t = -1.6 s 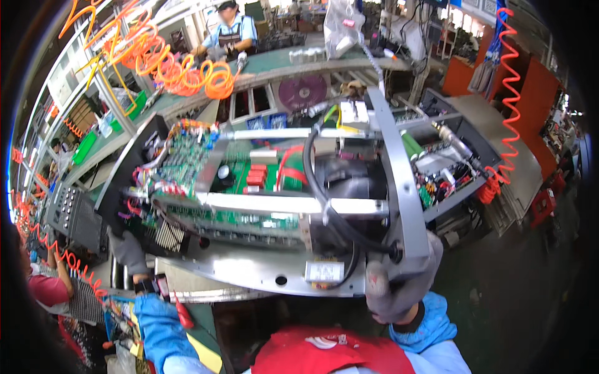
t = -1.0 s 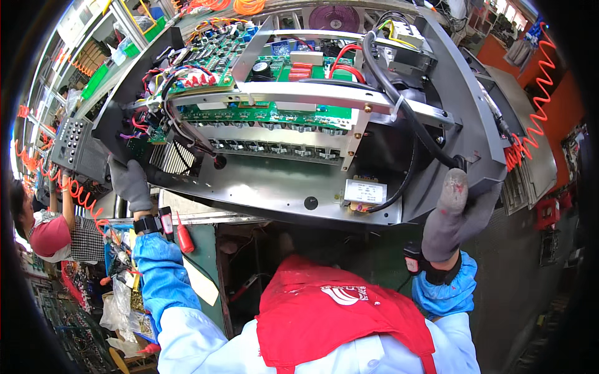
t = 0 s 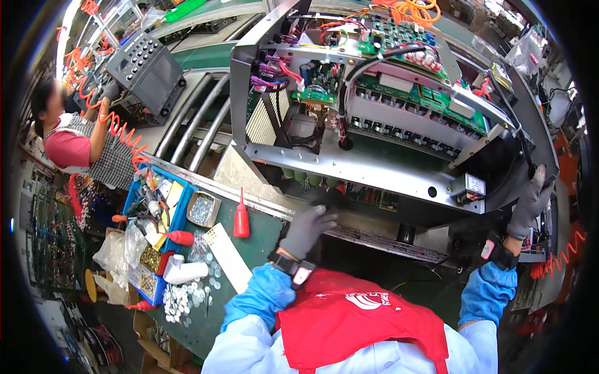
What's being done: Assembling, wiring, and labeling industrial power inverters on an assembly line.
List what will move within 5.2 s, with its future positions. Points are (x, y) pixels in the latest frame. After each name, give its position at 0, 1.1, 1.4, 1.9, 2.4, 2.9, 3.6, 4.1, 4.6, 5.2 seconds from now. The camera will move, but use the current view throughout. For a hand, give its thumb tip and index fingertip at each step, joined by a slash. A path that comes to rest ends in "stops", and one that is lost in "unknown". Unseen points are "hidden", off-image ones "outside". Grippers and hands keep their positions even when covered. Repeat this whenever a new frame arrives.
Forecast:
open gray inverter chassis: (393, 136) (379, 106) stops
left hand: (320, 206)/(328, 203) (345, 215)/(348, 208) (336, 223)/(341, 216) (338, 222)/(339, 216) (330, 210)/(328, 200) (321, 197)/(326, 192) (328, 210)/(328, 200) (321, 207)/(328, 197) (321, 209)/(322, 198) (300, 190)/(307, 189)
right hand: (542, 167)/(541, 164) (353, 179)/(348, 174) (353, 180)/(348, 176) (355, 178)/(347, 177) (351, 173)/(344, 170) (327, 173)/(328, 164) (326, 174)/(330, 168) (328, 180)/(331, 175) (323, 177)/(328, 174) (298, 166)/(302, 158)

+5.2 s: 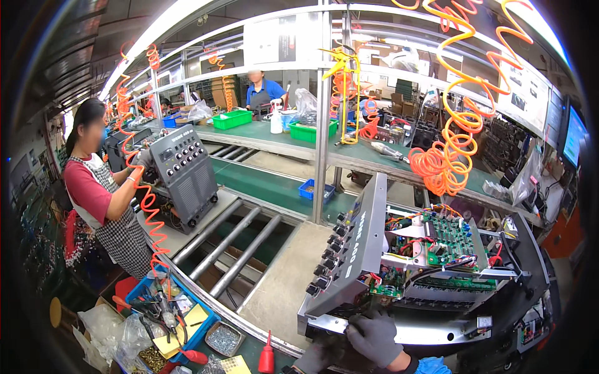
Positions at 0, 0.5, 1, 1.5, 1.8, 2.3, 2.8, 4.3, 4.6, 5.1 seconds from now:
open gray inverter chassis: (421, 285) (421, 285) (421, 285) (421, 285) (421, 285) (421, 285) (421, 285) (421, 285) (421, 285) (409, 283)
left hand: (332, 341)/(338, 340) (339, 351)/(340, 342) (337, 350)/(342, 343) (338, 350)/(341, 340) (338, 350)/(340, 341) (337, 346)/(341, 338) (329, 346)/(331, 335) (334, 345)/(336, 338) (306, 347)/(300, 337) (298, 328)/(293, 324)
right hand: (349, 330)/(352, 323) (351, 329)/(353, 322) (359, 331)/(358, 328) (355, 332)/(356, 328) (355, 333)/(357, 330) (356, 332)/(358, 331) (347, 328)/(350, 318) (344, 340)/(343, 327) outside/(394, 373) (434, 351)/(441, 345)

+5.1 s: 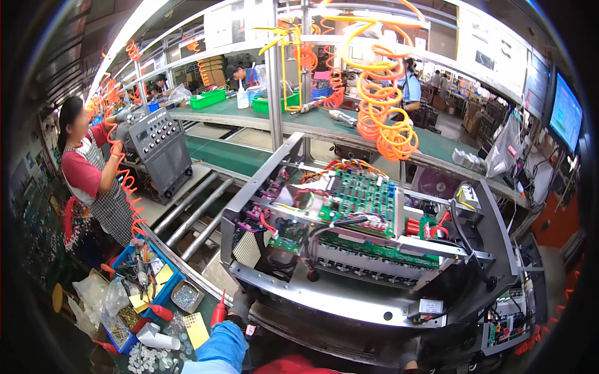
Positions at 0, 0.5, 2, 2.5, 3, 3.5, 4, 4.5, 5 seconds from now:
open gray inverter chassis: (360, 252) (357, 259) (369, 302) (375, 306) (375, 304) (367, 308) (379, 356) (354, 332) (355, 323)
left hand: (257, 292)/(254, 288) (247, 290)/(251, 288) (223, 337)/(224, 332) (222, 334)/(224, 329) (223, 330)/(225, 325) (220, 338)/(219, 333) (226, 332)/(225, 330) (235, 325)/(238, 309) (233, 314)/(235, 308)
right hand: (400, 331)/(409, 325) (392, 331)/(402, 325) outside outside outside (407, 372)/(412, 357) (412, 355)/(419, 345) (415, 330)/(424, 322) (420, 313)/(427, 306)

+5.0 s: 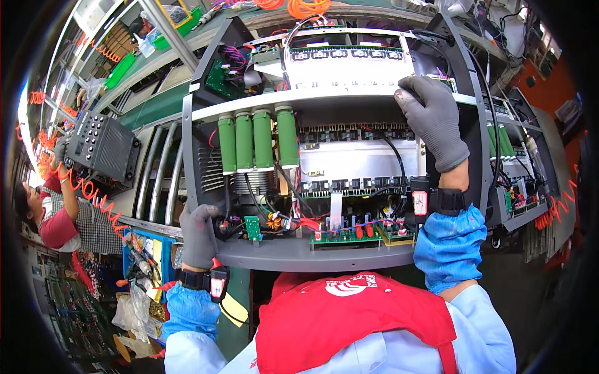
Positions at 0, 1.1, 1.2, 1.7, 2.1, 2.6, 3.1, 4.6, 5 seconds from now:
open gray inverter chassis: (332, 136) (347, 133) (346, 134) (342, 133) (336, 134) (338, 146) (288, 125) (325, 74) (322, 90)
red glue squeeze bottle: hidden hidden hidden hidden hidden hidden hidden (383, 64) (413, 79)
left hand: (211, 213)/(211, 205) (208, 218)/(209, 206) (209, 218)/(208, 202) (207, 224)/(205, 212) (211, 220)/(206, 203) (208, 236)/(200, 221) (209, 229)/(209, 218) (420, 75)/(401, 62) (394, 86)/(386, 42)
right hand: (400, 93)/(405, 87) (407, 101)/(407, 91) (408, 103)/(407, 88) (406, 104)/(407, 92) (409, 104)/(410, 90) (420, 116)/(417, 94) (417, 96)/(416, 77) (414, 124)/(415, 79) (412, 118)/(416, 80)

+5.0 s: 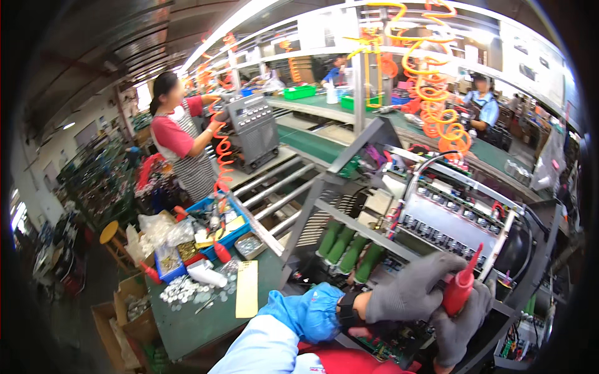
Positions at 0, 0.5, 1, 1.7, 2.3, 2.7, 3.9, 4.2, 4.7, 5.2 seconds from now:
open gray inverter chassis: (412, 257) (429, 272) (455, 284) (467, 285) (423, 271) (412, 270) (431, 268) (431, 269) (427, 271) (427, 275)
red glue squeeze bottle: (460, 288) (478, 334) outside (428, 355) (427, 344) (428, 345) (422, 348) (426, 347) (427, 346) (452, 358)
left hand: (442, 288)/(462, 259) (412, 264)/(423, 258) (415, 257)/(420, 249) (413, 259)/(419, 248) (418, 265)/(427, 256) (413, 270)/(428, 258) (418, 267)/(426, 257) stops
right hand: (442, 308)/(464, 287) (458, 360)/(486, 333) outside (424, 368)/(439, 356) (424, 354)/(437, 339) (426, 355)/(438, 341) (416, 355)/(429, 346) (420, 356)/(434, 343) (422, 356)/(436, 341) (450, 369)/(468, 355)

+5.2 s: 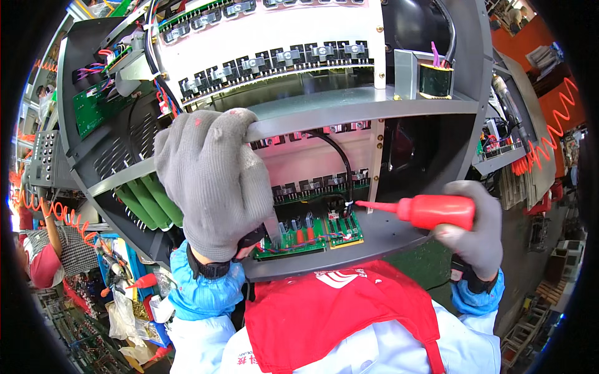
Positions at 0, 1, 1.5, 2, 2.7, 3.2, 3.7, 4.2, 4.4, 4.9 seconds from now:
open gray inverter chassis: (281, 140) (271, 115) (273, 92) (269, 116) (256, 136) (252, 130) (221, 137) stops
red glue squeeze bottle: (431, 211) (449, 70) (387, 27) (359, 34) (331, 179) (212, 215) (177, 117) (190, 128) (188, 123) (185, 122)
left hand: (244, 150)/(248, 120) (253, 128)/(256, 103) (257, 58)/(256, 47) (226, 90)/(232, 68) (148, 217)/(137, 197) (153, 228)/(138, 208) (156, 234)/(141, 210) (150, 236)/(137, 220) (156, 227)/(140, 206) (154, 219)/(156, 209)
right hand: (441, 234)/(448, 191) (460, 103)/(478, 87) (406, 48)/(410, 46) (384, 36)/(376, 41) (368, 202)/(361, 152) (227, 247)/(247, 185) (166, 105)/(195, 93) (191, 132)/(199, 116) (184, 134)/(194, 112) (178, 135)/(190, 116)

